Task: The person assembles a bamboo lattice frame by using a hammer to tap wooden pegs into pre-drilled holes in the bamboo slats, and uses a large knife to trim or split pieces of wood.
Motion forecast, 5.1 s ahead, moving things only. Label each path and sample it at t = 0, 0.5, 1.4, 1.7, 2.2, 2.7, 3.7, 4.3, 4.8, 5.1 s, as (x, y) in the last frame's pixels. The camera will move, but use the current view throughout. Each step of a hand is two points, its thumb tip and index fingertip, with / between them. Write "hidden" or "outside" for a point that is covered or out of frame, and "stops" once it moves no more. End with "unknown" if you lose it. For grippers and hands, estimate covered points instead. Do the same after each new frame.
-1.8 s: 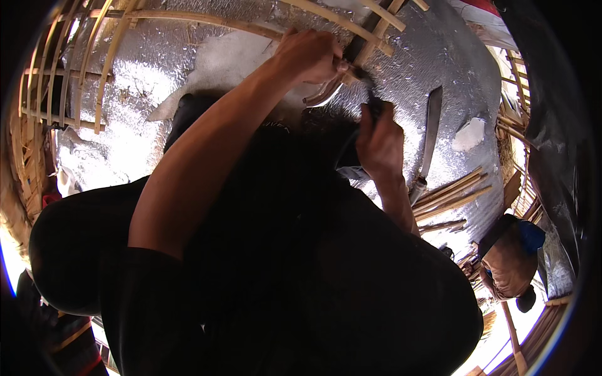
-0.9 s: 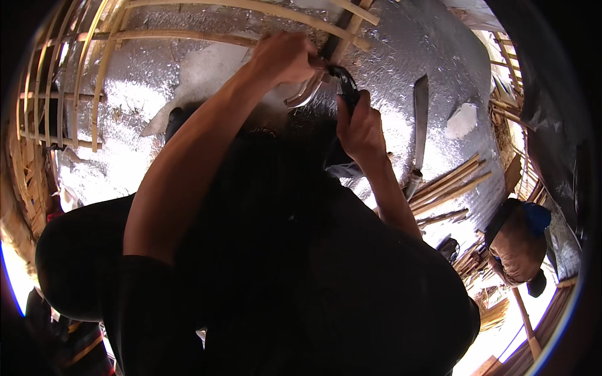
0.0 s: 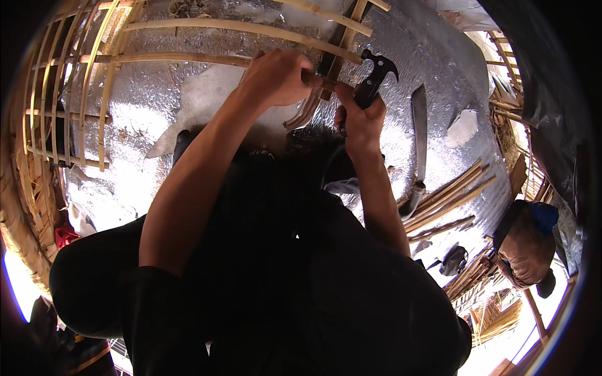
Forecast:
small black claw hammer: (371, 85) (364, 81) (362, 86) (365, 89) (369, 97) (352, 127) (367, 115) (366, 118) (352, 82) (343, 108)
machete with shiny metal handle: (329, 58) (329, 58) (329, 58) (329, 58) (329, 58) (332, 60) outside outside (348, 26) (353, 47)
bamboo lattice frame: (254, 23) (250, 23) (250, 24) (249, 23) (246, 17) outside outside outside outside outside
left hand: (314, 80)/(306, 78) (315, 102)/(320, 67) (315, 109)/(321, 77) (314, 111)/(323, 77) (318, 118)/(311, 93) (319, 120)/(304, 108) outside outside (268, 16)/(251, 52) (268, 93)/(259, 89)
right hand: (341, 86)/(346, 91) (336, 87)/(336, 86) (336, 94)/(338, 92) (337, 94)/(338, 96) (349, 105)/(349, 109) (355, 135)/(341, 146) (352, 125)/(369, 125) (353, 126)/(372, 125) (351, 108)/(372, 76) (363, 127)/(371, 99)

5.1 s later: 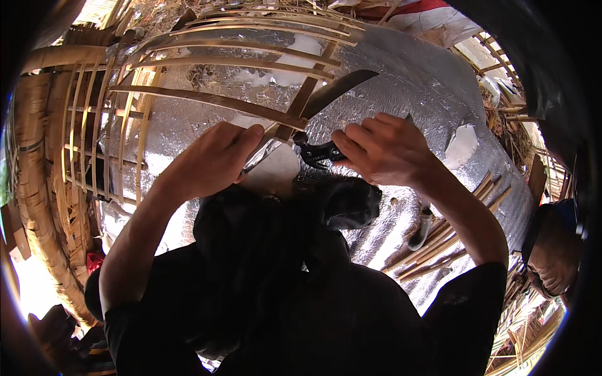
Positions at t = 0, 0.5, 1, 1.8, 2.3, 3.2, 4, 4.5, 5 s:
small black claw hammer: (322, 152) (321, 174) (332, 179) hidden hidden (347, 160) (333, 168) (336, 156) (329, 161)
machete with shiny metal handle: (315, 102) (308, 107) (305, 105) (317, 109) (319, 110) (313, 116) (316, 119) stops
bamboo lattice frame: (240, 49) (234, 55) (239, 62) (253, 74) (245, 75) (239, 91) (241, 102) (239, 102) (230, 107)
left hand: (256, 150)/(252, 147) (245, 157)/(248, 146) (268, 164)/(266, 159) (316, 180)/(301, 177) (321, 176)/(307, 174) (314, 168)/(308, 175) (321, 167)/(315, 163) (322, 160)/(312, 176) (323, 169)/(312, 173)
right hand: (341, 166)/(344, 141) (337, 185)/(339, 159) (340, 191)/(346, 173) (307, 147)/(318, 156) (311, 144)/(316, 155) (338, 174)/(349, 159) (328, 183)/(343, 179) (327, 170)/(341, 168) (326, 178)/(340, 171)

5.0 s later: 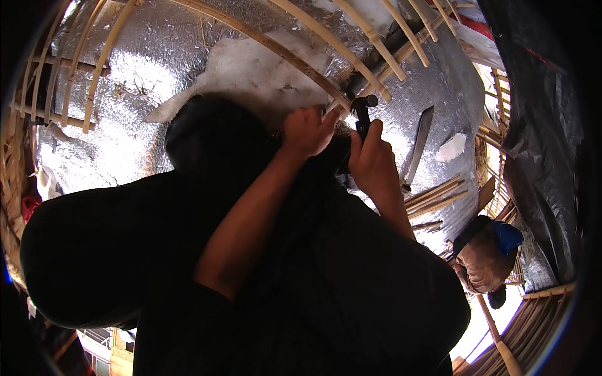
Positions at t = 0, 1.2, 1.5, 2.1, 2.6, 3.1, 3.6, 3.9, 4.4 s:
small black claw hammer: (362, 118) (370, 99) (369, 98) (373, 118) (365, 115) (356, 105) (370, 117) (363, 115) (365, 117)
machete with shiny metal handle: (363, 73) (375, 63) (378, 63) (371, 71) (364, 70) (372, 69) stops
bamboo lattice frame: (301, 17) (285, 21) stops
left hand: (342, 120)/(323, 119) (346, 122)/(326, 120) (345, 123)/(329, 121) (341, 120)/(327, 118) (336, 123)/(323, 114) (332, 125)/(328, 116) (337, 128)/(326, 117) (337, 100)/(339, 123) (342, 102)/(339, 125)
right hand: (354, 134)/(369, 132) (373, 112)/(385, 110) (376, 111)/(391, 112) (366, 135)/(378, 120) (370, 127)/(377, 116) (393, 117)/(377, 107) (370, 127)/(379, 109) (369, 122)/(393, 117) (370, 129)/(388, 125)

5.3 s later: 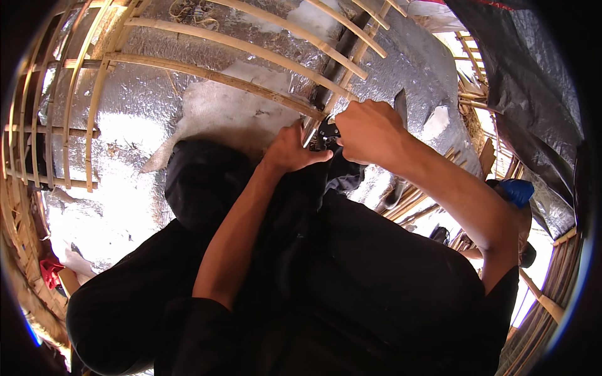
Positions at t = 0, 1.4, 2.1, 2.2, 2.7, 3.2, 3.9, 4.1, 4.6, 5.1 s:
small black claw hammer: (331, 133) (325, 137) (326, 139) (325, 139) (324, 138) (337, 134) (372, 101) (347, 115) (347, 115) (343, 125)
bamboo lattice frame: (259, 23) (259, 23) (259, 23) (259, 23) (259, 23) (259, 23) (259, 23) (254, 44) (263, 36) (254, 43)
left hand: (330, 155)/(308, 130) (325, 145)/(306, 131) (321, 136)/(304, 134) (319, 140)/(304, 135) (319, 139)/(304, 133) (328, 155)/(301, 129) (324, 129)/(308, 129) (325, 129)/(306, 129) (313, 139)/(305, 127) (310, 133)/(299, 125)
right hand: (347, 143)/(357, 135) (346, 160)/(344, 149) (342, 166)/(345, 151) (341, 168)/(344, 150) (332, 161)/(340, 144) (363, 142)/(361, 133) (351, 116)/(357, 119) (330, 126)/(331, 129) (329, 122)/(326, 122) (340, 136)/(340, 134)

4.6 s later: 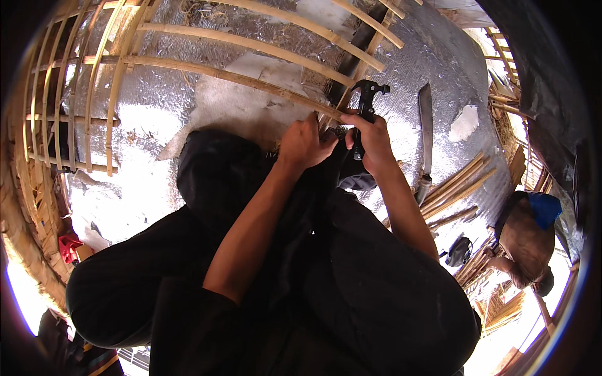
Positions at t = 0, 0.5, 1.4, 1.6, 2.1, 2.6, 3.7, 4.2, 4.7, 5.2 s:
small black claw hammer: (365, 108) (359, 119) (353, 123) (354, 113) (353, 109) (358, 103) (354, 119) (364, 106) (362, 119) (361, 103)
machete with shiny metal handle: (346, 66) (344, 66) (345, 67) (344, 65) (353, 61) (349, 66) (341, 68) (351, 67) (339, 72) (334, 71)
bamboo lattice frame: (268, 26) (253, 35) stops
left hand: (331, 133)/(323, 120) (328, 127)/(317, 118) (331, 127)/(318, 121) (331, 127)/(320, 122) (334, 120)/(323, 114) (337, 115)/(322, 129) (330, 111)/(318, 131) (331, 112)/(326, 124) (324, 107)/(321, 134) (340, 147)/(316, 126)
right hand: (345, 115)/(343, 116) (355, 130)/(357, 129) (348, 139)/(363, 139) (352, 129)/(362, 137) (366, 136)/(374, 117) (383, 129)/(375, 115) (359, 147)/(369, 137) (389, 124)/(388, 110) (375, 132)/(373, 115) (372, 107)/(359, 85)

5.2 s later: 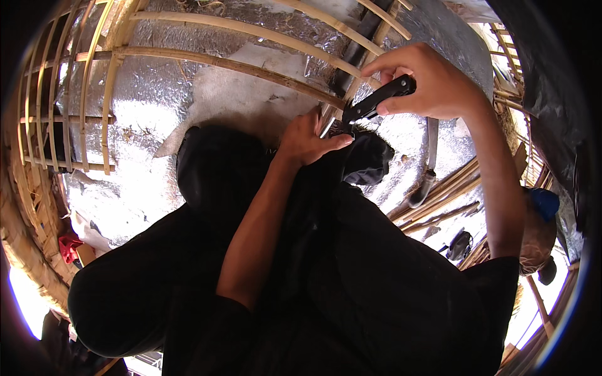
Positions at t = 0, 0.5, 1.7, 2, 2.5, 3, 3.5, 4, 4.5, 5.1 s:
small black claw hammer: (376, 100) (415, 110) (327, 209) (318, 236) (330, 223) (319, 219) (300, 208) hidden hidden hidden
machete with shiny metal handle: (348, 64) (363, 62) (369, 72) (361, 80) (381, 85) stops
bamboo lattice frame: (263, 26) (263, 26) outside (306, 6) (314, 7) (311, 10) (308, 11) (304, 13) (306, 11) (299, 7)
left hand: (350, 143)/(325, 119) (370, 131)/(346, 134) (324, 147)/(322, 150) (312, 153)/(314, 148) (311, 157)/(306, 152) (350, 105)/(315, 78) (356, 111)/(310, 69) (353, 115)/(310, 71) (346, 108)/(315, 74) (343, 108)/(312, 65)
right hand: (388, 105)/(375, 81) (375, 94)/(393, 112) (312, 220)/(327, 208) (306, 229)/(321, 223) (316, 224)/(330, 217) (307, 224)/(319, 215) (294, 216)/(306, 202) (294, 220)/(302, 210) (285, 212)/(283, 200) (274, 209)/(261, 192)

